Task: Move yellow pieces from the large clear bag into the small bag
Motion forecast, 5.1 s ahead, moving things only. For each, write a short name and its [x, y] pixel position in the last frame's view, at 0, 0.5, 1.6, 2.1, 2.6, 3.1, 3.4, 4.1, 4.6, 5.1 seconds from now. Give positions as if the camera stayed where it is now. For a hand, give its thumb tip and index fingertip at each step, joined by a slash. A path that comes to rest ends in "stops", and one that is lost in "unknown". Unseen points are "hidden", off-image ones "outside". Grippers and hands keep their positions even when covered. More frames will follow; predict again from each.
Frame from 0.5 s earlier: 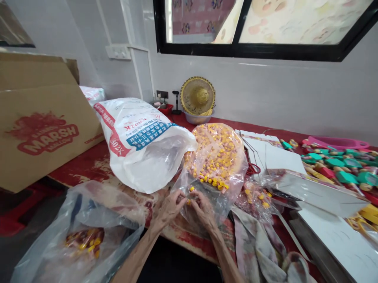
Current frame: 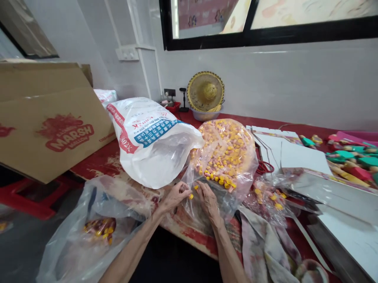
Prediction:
small yellow and pink piece: [191, 197] hidden hidden hidden [171, 183] [193, 192] [188, 191] hidden hidden hidden
small yellow and pink piece: [196, 188] [198, 188] [191, 181] [195, 178] [197, 178] [202, 179] [194, 180] hidden hidden hidden
left hand: [189, 190]/[186, 190] [192, 195]/[191, 196] [172, 174]/[172, 176] [177, 163]/[177, 161] [173, 172]/[167, 168] [189, 180]/[183, 179] [184, 180]/[177, 180] [186, 183]/[186, 185] [183, 186]/[183, 186] [183, 193]/[185, 192]
right hand: [197, 188]/[193, 182] [198, 188]/[196, 189] [190, 183]/[189, 185] [194, 181]/[192, 183] [198, 177]/[195, 182] [206, 174]/[199, 181] [199, 175]/[194, 182] [209, 178]/[206, 172] [206, 180]/[202, 175] [207, 181]/[207, 178]

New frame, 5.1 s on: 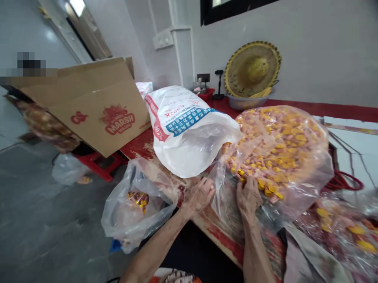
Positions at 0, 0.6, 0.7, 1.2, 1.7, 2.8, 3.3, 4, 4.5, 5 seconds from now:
small yellow and pink piece: hidden [200, 185] [199, 188] [197, 185] [197, 185] [197, 185] [197, 185] [205, 206] hidden hidden
small yellow and pink piece: hidden [235, 179] [235, 181] [230, 184] [214, 182] [217, 179] stops
left hand: [210, 188]/[213, 187] [197, 171]/[197, 171] [199, 175]/[200, 175] [215, 197]/[217, 201] [199, 195]/[203, 196] [154, 188]/[155, 181] [187, 182]/[191, 182] [201, 204]/[198, 204] [204, 182]/[204, 186] [208, 187]/[212, 188]
right hand: [241, 180]/[241, 177] [236, 176]/[235, 179] [235, 177]/[233, 179] [231, 180]/[231, 183] [216, 178]/[217, 184] [219, 177]/[219, 182] stops

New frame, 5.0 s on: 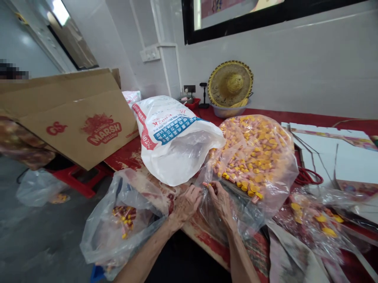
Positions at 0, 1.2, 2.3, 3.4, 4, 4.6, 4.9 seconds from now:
left hand: [198, 193]/[202, 193] [193, 196]/[197, 194] [190, 197]/[195, 197] [196, 195]/[201, 192] [197, 194]/[201, 190] [196, 197]/[202, 193] [196, 197]/[202, 193]

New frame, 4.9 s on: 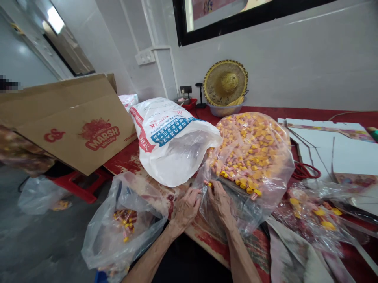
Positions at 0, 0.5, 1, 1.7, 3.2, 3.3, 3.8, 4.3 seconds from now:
left hand: [195, 198]/[201, 194] [196, 197]/[201, 194] [194, 197]/[200, 193] [198, 198]/[205, 195] [195, 197]/[197, 188] [198, 200]/[203, 191] [195, 200]/[199, 193] [144, 209]/[146, 201]
right hand: [210, 185]/[206, 184] [209, 185]/[205, 182] [210, 184]/[206, 182] [209, 184]/[206, 183] [209, 184]/[205, 184] [208, 184]/[204, 185] [206, 185]/[204, 182] [203, 187]/[202, 186]

